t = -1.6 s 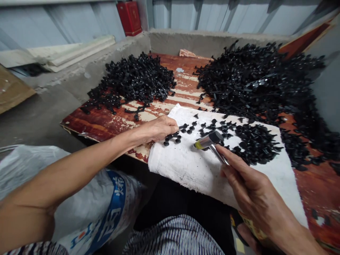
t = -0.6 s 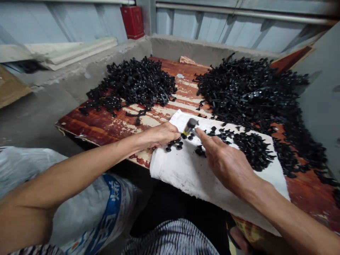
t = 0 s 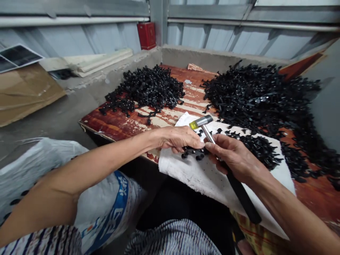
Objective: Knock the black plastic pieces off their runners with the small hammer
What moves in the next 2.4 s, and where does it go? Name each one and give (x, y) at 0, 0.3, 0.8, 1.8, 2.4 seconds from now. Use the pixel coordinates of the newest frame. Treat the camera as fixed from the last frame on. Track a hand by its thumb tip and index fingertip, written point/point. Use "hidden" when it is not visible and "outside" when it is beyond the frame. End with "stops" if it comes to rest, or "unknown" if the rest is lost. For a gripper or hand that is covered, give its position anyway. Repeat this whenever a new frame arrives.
small hammer with yellow tip: (218, 152) (234, 159) (233, 165) (240, 169) (238, 170)
black plastic runner: (193, 150) (204, 147) (188, 146) (192, 141) (190, 142)
left hand: (212, 154)/(193, 147) (188, 130)/(182, 136) (197, 142)/(193, 148) (207, 141)/(189, 143) (198, 140)/(186, 143)
right hand: (202, 144)/(209, 147) (221, 152)/(226, 153) (222, 156)/(221, 160) (232, 162)/(230, 163) (233, 163)/(227, 159)

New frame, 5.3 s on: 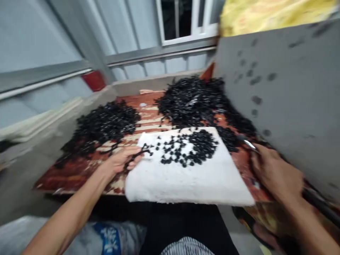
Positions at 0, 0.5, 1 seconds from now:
small hammer with yellow tip: (261, 154) (256, 152) (251, 150)

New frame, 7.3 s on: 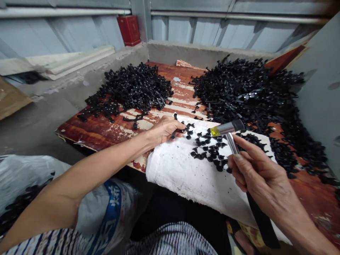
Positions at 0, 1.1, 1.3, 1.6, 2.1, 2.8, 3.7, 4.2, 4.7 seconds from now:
small hammer with yellow tip: (237, 157) (222, 150) (218, 142) (221, 138) (210, 144) (237, 144) (239, 158) (238, 159) (219, 140)
black plastic runner: (180, 129) (182, 131) (181, 131) (180, 131) (180, 133) (180, 134) (184, 139) stops
left hand: (185, 127)/(183, 126) (186, 129)/(184, 127) (185, 129)/(184, 127) (185, 130)/(182, 127) (185, 131)/(183, 129) (183, 129)/(180, 129) (188, 134)/(182, 138) stops
right hand: (234, 154)/(229, 138) (225, 156)/(214, 136) (219, 149)/(208, 129) (221, 146)/(210, 123) (218, 147)/(205, 127) (235, 147)/(225, 124) (237, 162)/(230, 143) (236, 163)/(229, 143) (221, 143)/(209, 126)

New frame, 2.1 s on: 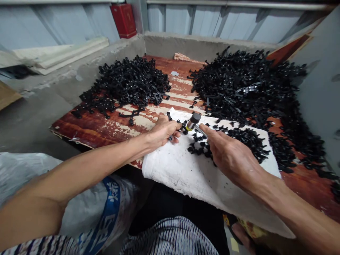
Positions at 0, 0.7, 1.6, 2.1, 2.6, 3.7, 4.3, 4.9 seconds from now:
small hammer with yellow tip: (207, 139) (235, 138) (237, 154) (236, 154) (217, 135) hidden (222, 142) (233, 146)
black plastic runner: (177, 128) (177, 129) (182, 134) (181, 135) (181, 134) (180, 133) (189, 139) (186, 131)
left hand: (182, 126)/(180, 124) (180, 124)/(177, 124) (185, 129)/(179, 133) (185, 129)/(179, 133) (184, 128)/(179, 131) (183, 128)/(176, 130) (187, 131)/(179, 131) (190, 133)/(184, 139)
right hand: (216, 142)/(203, 122) (233, 141)/(223, 118) (235, 158)/(229, 138) (234, 158)/(228, 139) (219, 138)/(207, 121) unknown

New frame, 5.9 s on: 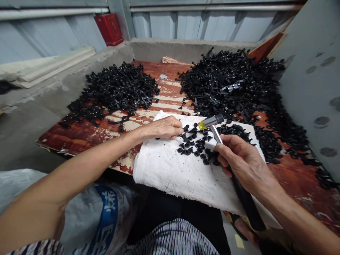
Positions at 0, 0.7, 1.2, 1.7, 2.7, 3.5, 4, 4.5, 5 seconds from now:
small hammer with yellow tip: (223, 149) (211, 130) (204, 133) (234, 137) (273, 162) (285, 174) (285, 175) (290, 179) (287, 181)
black plastic runner: (178, 133) (177, 132) (178, 131) (164, 125) hidden hidden hidden hidden hidden
black plastic runner: hidden hidden hidden hidden hidden (255, 167) (261, 174) (255, 167) (235, 155)
left hand: (180, 134)/(173, 137) (178, 133)/(172, 134) (179, 133)/(172, 134) (177, 125)/(172, 126) (206, 96)/(209, 97) (234, 154)/(231, 158) (259, 167)/(241, 161) (252, 158)/(248, 158) (233, 150)/(230, 147)
right hand: (214, 144)/(213, 143) (214, 137)/(200, 117) (211, 134)/(198, 122) (224, 132)/(221, 119) (272, 157)/(256, 153) (286, 159)/(271, 157) (272, 166)/(271, 160) (279, 168)/(277, 165) (277, 169)/(278, 167)

